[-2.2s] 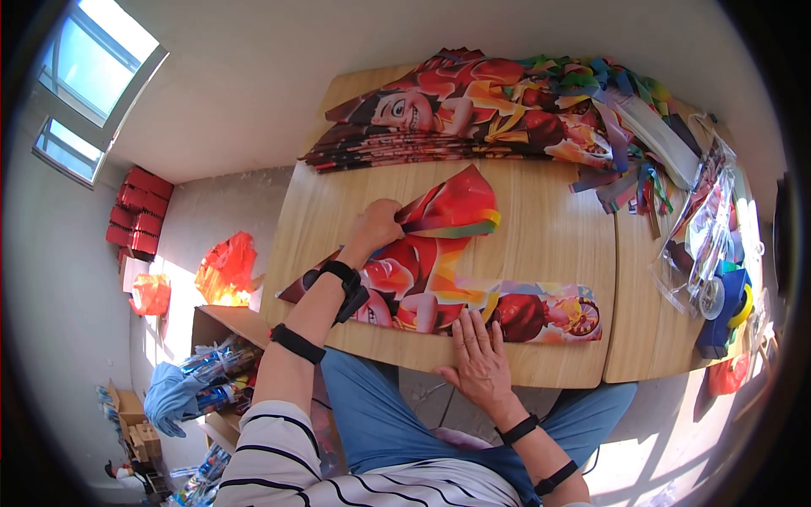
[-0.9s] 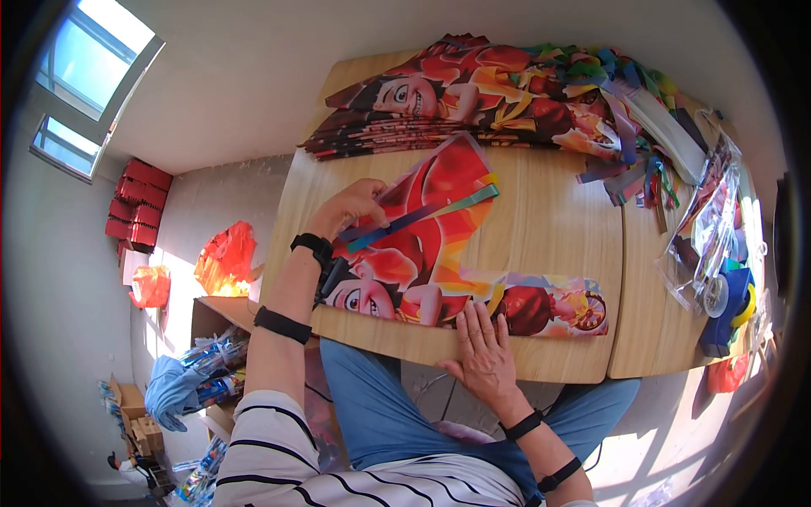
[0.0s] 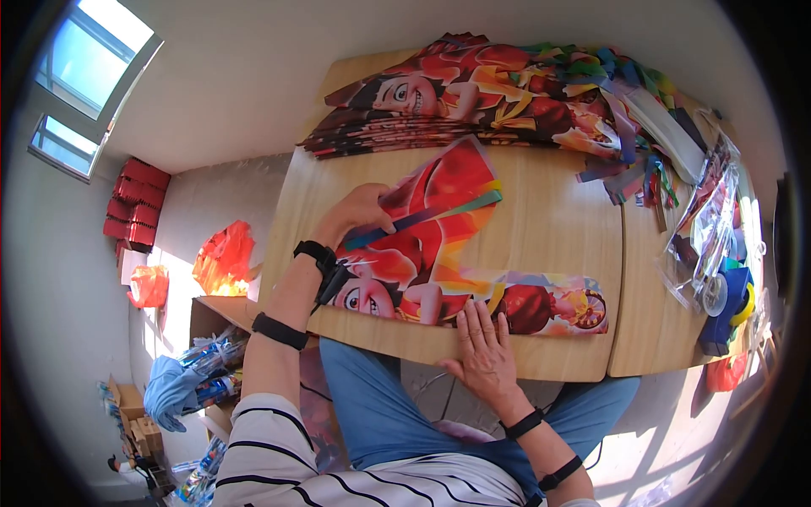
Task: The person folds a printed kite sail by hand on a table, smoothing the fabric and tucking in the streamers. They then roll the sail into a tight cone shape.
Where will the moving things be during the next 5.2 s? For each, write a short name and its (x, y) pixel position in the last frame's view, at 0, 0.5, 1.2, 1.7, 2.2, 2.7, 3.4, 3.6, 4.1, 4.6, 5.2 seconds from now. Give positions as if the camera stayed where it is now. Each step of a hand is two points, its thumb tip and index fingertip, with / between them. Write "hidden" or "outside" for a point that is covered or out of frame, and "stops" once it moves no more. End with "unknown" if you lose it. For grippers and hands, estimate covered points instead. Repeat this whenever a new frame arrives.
left hand: (388, 231)/(393, 204) (388, 229)/(395, 203) (391, 230)/(397, 202) (388, 222)/(389, 202) (390, 207)/(380, 207) (385, 205)/(377, 203) stops

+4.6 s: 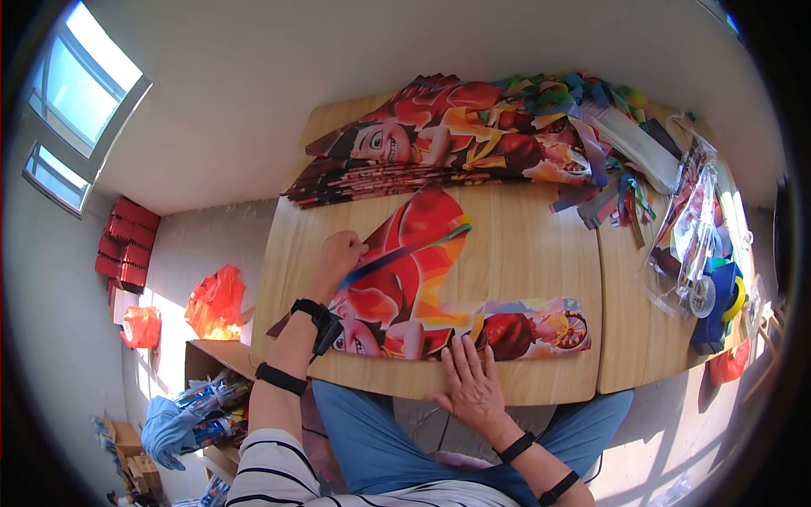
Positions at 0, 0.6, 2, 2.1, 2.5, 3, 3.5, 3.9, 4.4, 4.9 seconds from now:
red cartoon-printed kite sail: (408, 299) (408, 300) (402, 314) (400, 313) (399, 312) (403, 311) (407, 319) (421, 324) stops
left hand: (365, 248)/(358, 251) (366, 249)/(357, 252) (346, 273)/(340, 273) (345, 271)/(340, 271) (357, 272)/(352, 261) (433, 398)/(445, 349) (432, 408)/(448, 360) (440, 418)/(461, 372) (403, 292)/(398, 267) (397, 253)/(387, 244)

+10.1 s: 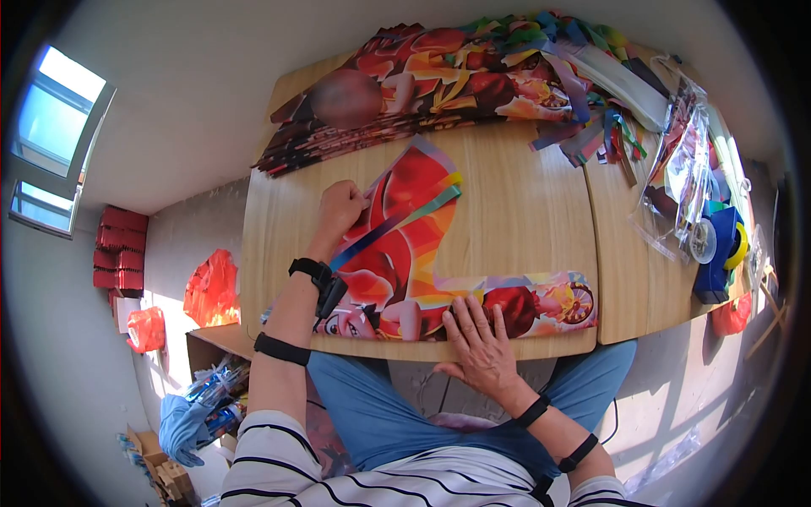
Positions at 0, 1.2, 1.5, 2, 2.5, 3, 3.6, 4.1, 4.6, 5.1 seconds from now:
left hand: (365, 202)/(357, 203) (359, 203)/(353, 204) (360, 202)/(354, 205) (364, 206)/(350, 203) (368, 210)/(357, 206) (366, 221)/(353, 204) (369, 235)/(357, 215) (371, 236)/(363, 229) (353, 239)/(343, 225) (333, 250)/(329, 247)

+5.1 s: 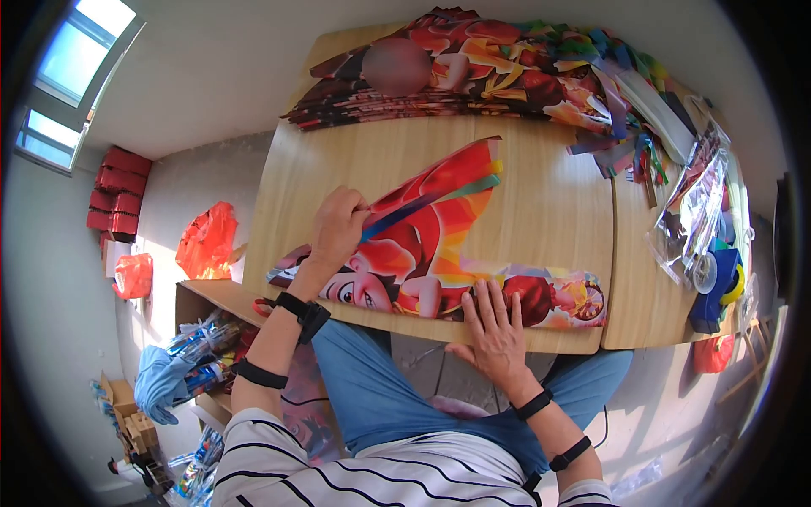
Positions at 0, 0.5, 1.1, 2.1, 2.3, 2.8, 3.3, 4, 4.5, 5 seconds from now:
red cartoon-printed kite sail: (427, 255) (445, 277) (453, 281) (453, 279) (453, 276) (453, 274) (446, 274) (415, 272) (431, 273) (449, 274)
left hand: (364, 213)/(361, 209) (378, 285)/(380, 280) (385, 298)/(388, 291) (392, 294)/(396, 285) (394, 281)/(398, 271) (397, 276)/(398, 267) (421, 304)/(418, 262) (382, 300)/(373, 259) (339, 254)/(328, 228) (415, 237)/(408, 225)

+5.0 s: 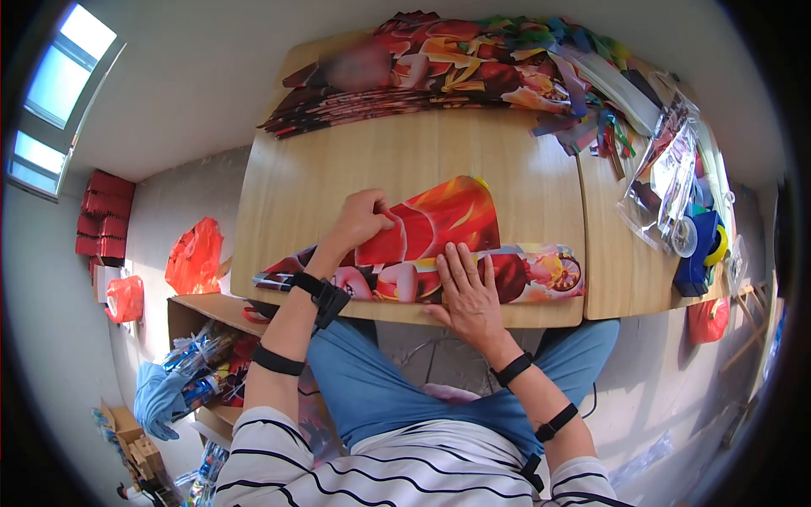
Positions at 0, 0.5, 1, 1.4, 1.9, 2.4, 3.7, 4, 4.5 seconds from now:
left hand: (388, 226)/(380, 216) (397, 273)/(399, 265) (400, 283)/(400, 272) (405, 291)/(408, 269) (406, 291)/(404, 271) (409, 285)/(408, 269) (419, 299)/(422, 270) (418, 295)/(415, 264) (395, 236)/(400, 226)
right hand: (424, 309)/(443, 255) (423, 308)/(443, 264) (424, 308)/(444, 274) (424, 308)/(444, 275) (422, 310)/(440, 272) (424, 308)/(443, 272) (426, 311)/(444, 284) (424, 309)/(444, 277) (423, 308)/(444, 255)

